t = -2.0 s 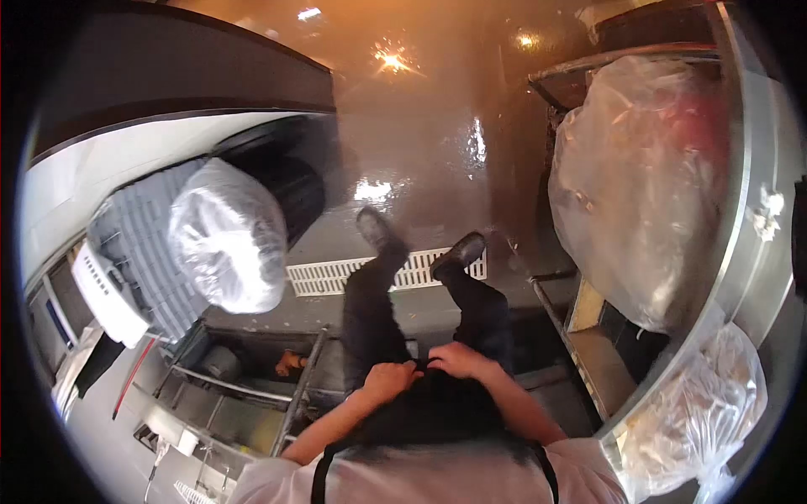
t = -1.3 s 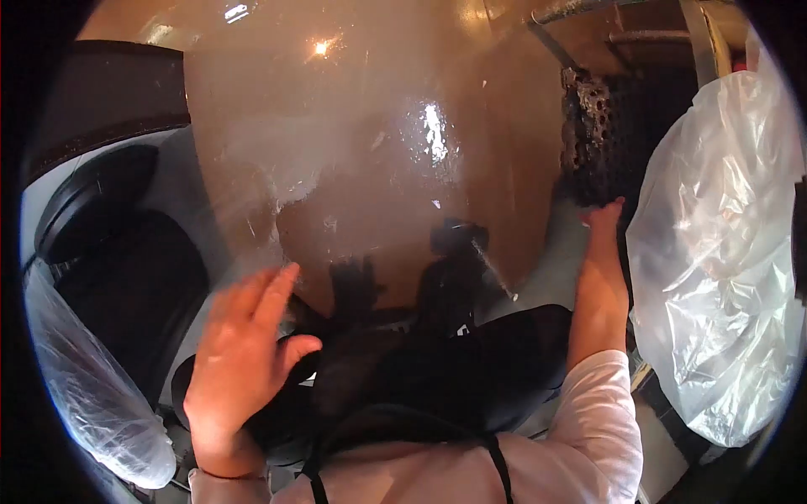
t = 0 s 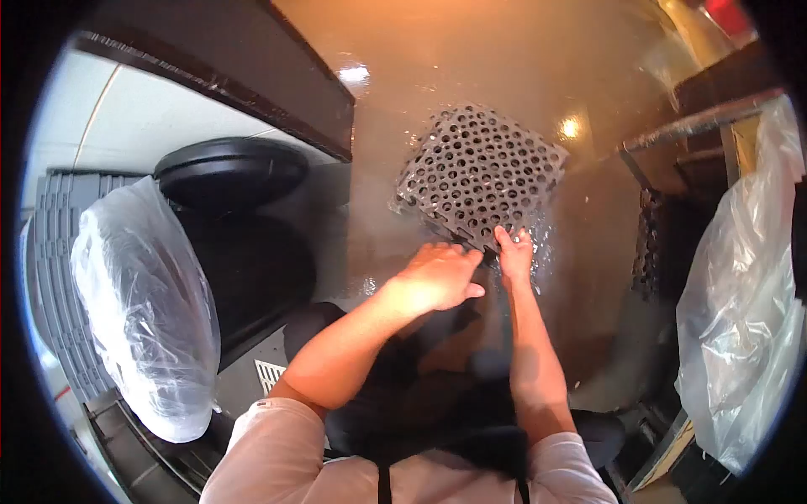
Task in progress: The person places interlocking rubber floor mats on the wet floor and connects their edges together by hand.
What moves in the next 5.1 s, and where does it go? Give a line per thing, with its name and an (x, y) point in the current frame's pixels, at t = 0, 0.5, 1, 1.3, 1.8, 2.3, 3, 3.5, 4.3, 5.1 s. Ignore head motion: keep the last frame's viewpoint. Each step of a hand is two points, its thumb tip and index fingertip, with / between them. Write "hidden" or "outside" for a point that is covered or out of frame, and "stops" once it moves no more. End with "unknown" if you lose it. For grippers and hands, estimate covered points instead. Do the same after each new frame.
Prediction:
gray perforated rubber mat: (472, 184) (436, 167) stops
gray perforated rubber mat: (483, 174) (448, 154) (545, 174) (553, 176) (558, 180) (558, 177) (552, 176) (550, 175) (533, 255) (533, 255)
left hand: (476, 292)/(471, 258) (473, 294)/(469, 262) (475, 301)/(472, 268) (462, 306)/(461, 272) (470, 308)/(470, 272) (466, 307)/(468, 270) (463, 304)/(463, 270) (472, 303)/(471, 271) (463, 298)/(464, 262) (467, 231)/(468, 205)
right hand: (497, 226)/(504, 226) (473, 194)/(482, 189) (583, 216)/(587, 208) (590, 218)/(594, 212) (594, 222)/(599, 217) (597, 216)/(601, 213) (565, 205)/(581, 191) (476, 230)/(501, 195) (477, 155)/(509, 139) (460, 253)/(488, 213)

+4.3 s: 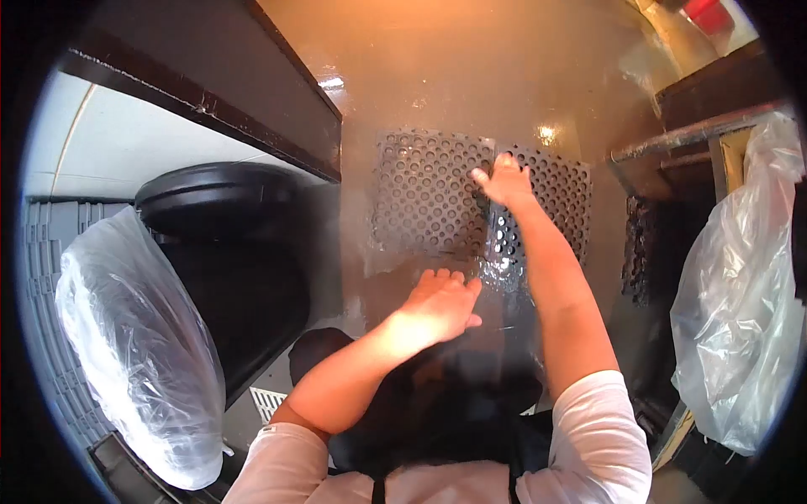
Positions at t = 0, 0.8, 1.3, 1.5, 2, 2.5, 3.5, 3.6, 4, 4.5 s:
gray perforated rubber mat: (431, 193) (431, 193) (414, 250) (416, 248) (415, 255) (406, 225) (361, 257) stops
gray perforated rubber mat: (545, 205) (545, 205) (545, 205) (545, 205) (545, 205) (516, 236) (475, 252) stops
black perforated rubber mat: (636, 249) (636, 249) (636, 249) (636, 249) (636, 249) (636, 249) (631, 258) (629, 249) (578, 254) (574, 251)
left hand: (474, 320)/(471, 283) (466, 249)/(466, 222) (486, 210)/(467, 197) (486, 209)/(467, 196) (479, 219)/(459, 197) (456, 250)/(424, 216) (442, 263)/(415, 235) (438, 267)/(413, 237) (428, 285)/(399, 259) (404, 283)/(377, 257)
right hand: (473, 171)/(503, 153) (459, 270)/(484, 228) (460, 272)/(482, 231) (459, 271)/(481, 230) (476, 290)/(507, 257) (478, 289)/(504, 261) (630, 287)/(643, 280) (623, 278)/(636, 269) (533, 247)/(551, 244) (528, 252)/(541, 246)

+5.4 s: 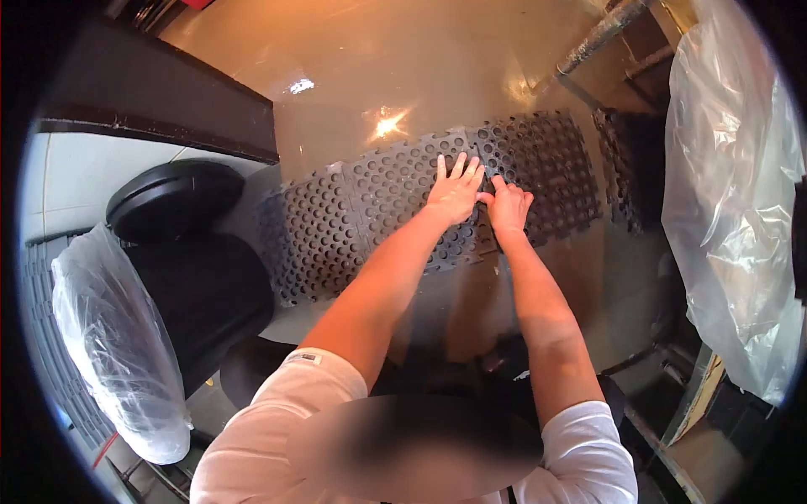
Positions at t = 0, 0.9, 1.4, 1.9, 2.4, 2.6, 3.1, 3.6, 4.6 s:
gray perforated rubber mat: (416, 204) (416, 204) (416, 204) (416, 204) (416, 204) (416, 204) (416, 204) (416, 204) (431, 216)
black perforated rubber mat: (540, 176) (543, 175) (548, 182) (548, 182) (548, 182) (548, 182) (548, 182) (548, 182) (550, 196)
left hand: (477, 195)/(481, 166) (477, 198)/(482, 167) (472, 207)/(432, 152) (465, 216)/(432, 154) (467, 213)/(434, 151) unknown
right hand: (481, 197)/(495, 184) (488, 206)/(493, 182) (496, 113)/(526, 92) (482, 95)/(510, 73) (501, 110)/(527, 87) (490, 184)/(519, 159) (480, 81)/(509, 59) (478, 89)/(484, 80) (487, 150)/(492, 142)

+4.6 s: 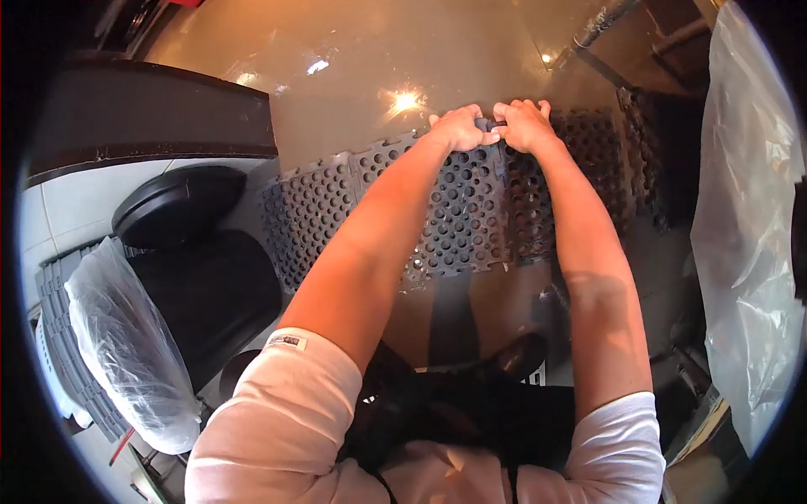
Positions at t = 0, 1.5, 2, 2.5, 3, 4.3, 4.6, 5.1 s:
gray perforated rubber mat: (310, 220) (313, 198) stops
gray perforated rubber mat: (436, 205) (428, 163) stops
black perforated rubber mat: (569, 183) (561, 140) (554, 123) stops
black perforated rubber mat: (639, 155) (639, 155) (639, 155) (633, 133) (659, 145) (355, 309) (363, 323) (363, 318)
left hand: (497, 144)/(476, 118) (378, 256)/(369, 205) (382, 252)/(367, 199) (383, 310)/(334, 301) (335, 323)/(316, 293) (318, 337)/(324, 334) (328, 354)/(322, 352) (313, 326)/(316, 324)
right hand: (496, 133)/(501, 123) (498, 221)/(495, 180) (615, 170)/(642, 155) (651, 180)/(676, 171) (651, 202)/(665, 190) (393, 373)/(392, 367) (410, 322)/(426, 308) (404, 301)/(417, 296)

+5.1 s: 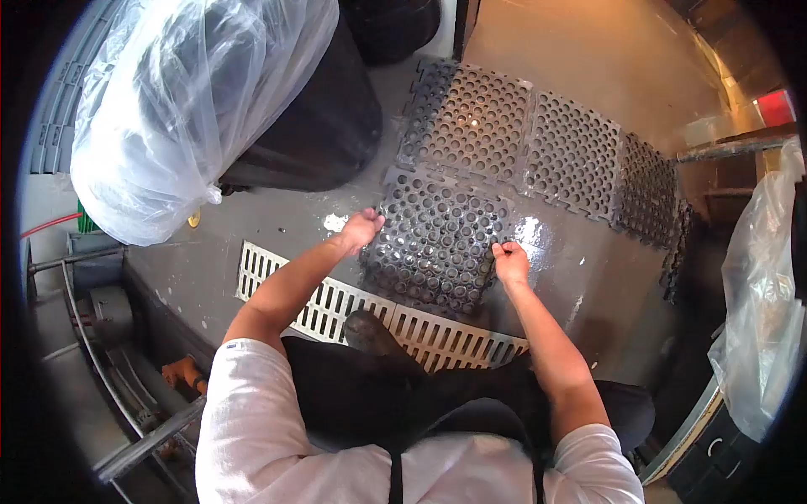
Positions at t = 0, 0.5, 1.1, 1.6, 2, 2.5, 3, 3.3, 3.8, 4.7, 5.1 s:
black perforated rubber mat: (677, 249) (677, 249) (677, 249) (677, 249) (677, 249) (679, 237) (691, 253) (589, 256) (559, 272) (561, 262) (556, 262)
left hand: (384, 217)/(381, 221) (385, 212)/(375, 197) (427, 200)/(428, 167) (475, 212)/(470, 176) (478, 231)/(489, 186) (478, 233)/(498, 191) (486, 231)/(498, 190) (535, 189)/(550, 215) (513, 255)/(502, 224) (511, 257)/(509, 233) (505, 265)/(496, 254)
right hand: (492, 246)/(502, 249) (495, 234)/(510, 229) (467, 217)/(475, 178) (472, 216)/(473, 181) (652, 272)/(658, 274) (676, 272)/(685, 277) (676, 291)/(679, 302) (585, 329)/(597, 319) (578, 335)/(578, 332) (578, 324)/(579, 321) (562, 340)/(575, 322)

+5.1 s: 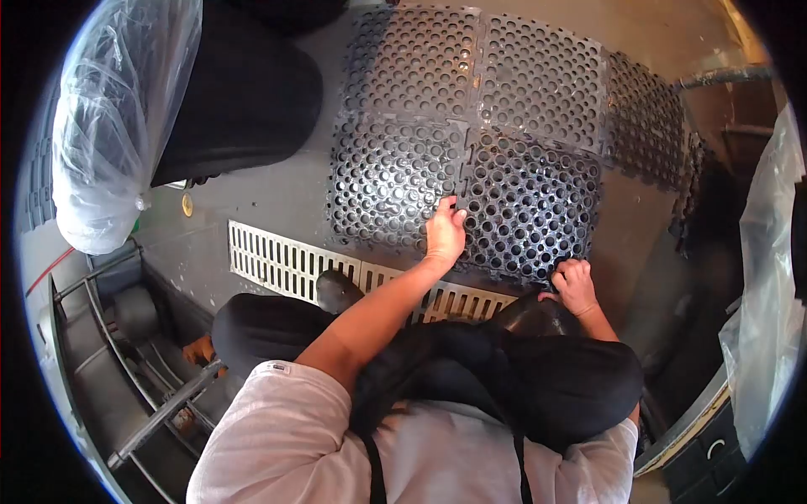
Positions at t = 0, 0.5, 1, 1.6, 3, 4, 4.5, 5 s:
left hand: (463, 212)/(454, 201) (461, 182)/(460, 163) (461, 183)/(460, 170) (452, 236)/(448, 186) (453, 270)/(453, 244) (484, 164)/(479, 127) (514, 168)/(512, 131) (517, 170)/(520, 135)
right hand: (541, 297)/(555, 277) (554, 292)/(567, 267) (499, 167)/(494, 131) (491, 165)/(492, 127) (491, 160)/(502, 126) (553, 179)/(565, 143) (565, 173)/(583, 143) (558, 170)/(572, 133)

